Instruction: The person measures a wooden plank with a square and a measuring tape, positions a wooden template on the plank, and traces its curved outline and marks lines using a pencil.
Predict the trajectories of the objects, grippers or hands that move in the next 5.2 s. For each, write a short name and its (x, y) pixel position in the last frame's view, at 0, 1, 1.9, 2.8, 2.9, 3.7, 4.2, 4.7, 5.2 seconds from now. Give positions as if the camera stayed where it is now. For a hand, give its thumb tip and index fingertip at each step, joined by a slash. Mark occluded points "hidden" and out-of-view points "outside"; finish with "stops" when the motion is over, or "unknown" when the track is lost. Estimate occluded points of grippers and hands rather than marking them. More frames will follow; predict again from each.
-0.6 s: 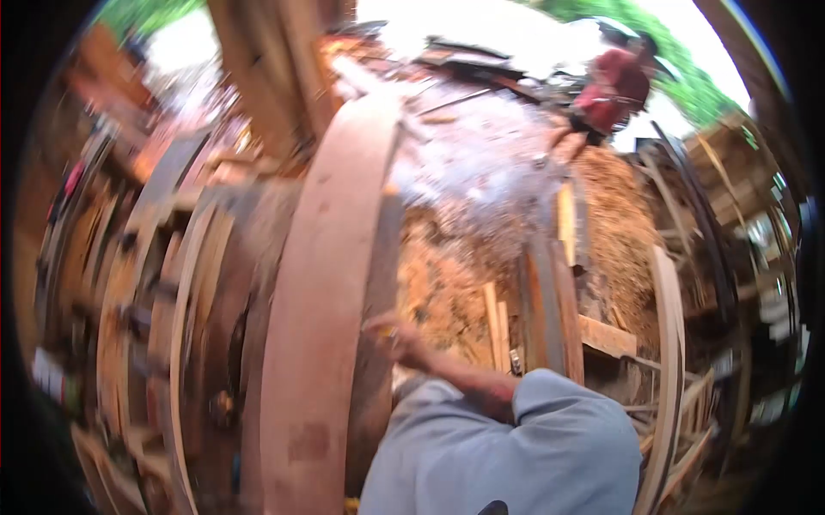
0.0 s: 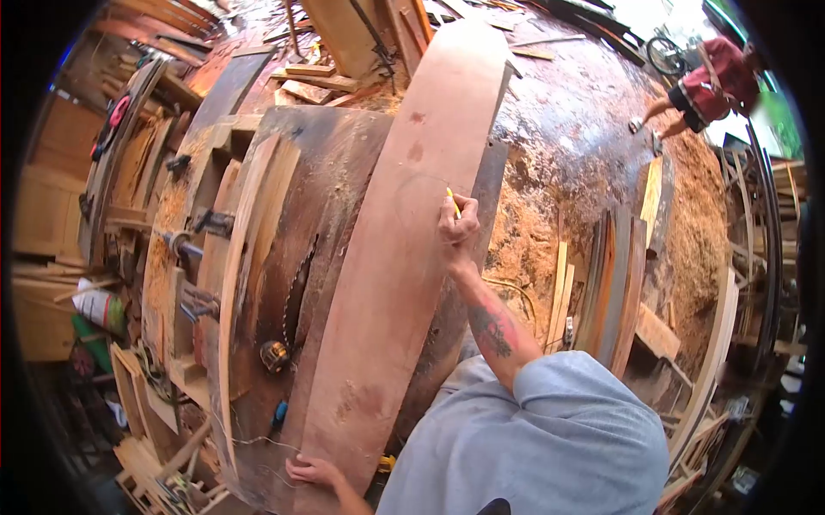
yellow pencil: (454, 203) (445, 192) (426, 191) (414, 200) (426, 191) (413, 204) (421, 191) (452, 185) (464, 193)
left hand: (296, 457)/(286, 460) (324, 378)/(308, 376) unknown
right hand: (450, 198)/(454, 200) (441, 187)/(444, 190) (421, 187)/(424, 189) (412, 193)/(414, 195) (419, 188)/(420, 191) (410, 206)/(414, 208) (417, 190)/(421, 190) (447, 183)/(451, 185) (460, 189)/(461, 192)

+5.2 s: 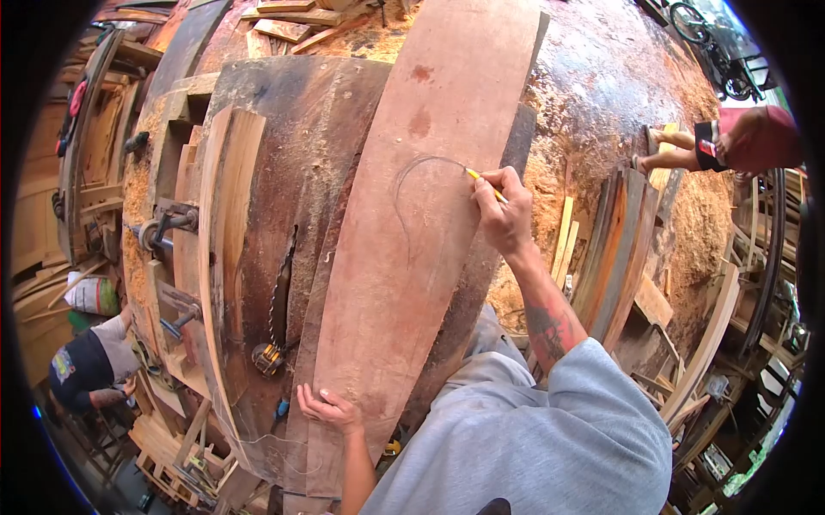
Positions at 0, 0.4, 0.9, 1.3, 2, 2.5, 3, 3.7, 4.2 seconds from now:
yellow pencil: (486, 185) (488, 179) (485, 189) (487, 186) (475, 228) (475, 202) (430, 183) (418, 208) (414, 202)
right hand: (482, 181)/(482, 184) (481, 176)/(481, 180) (482, 183)/(480, 187) (482, 186)/(484, 189) (471, 229)/(477, 232) (468, 197)/(470, 197) (422, 184)/(424, 177) (420, 204)/(421, 206) (413, 203)/(416, 206)

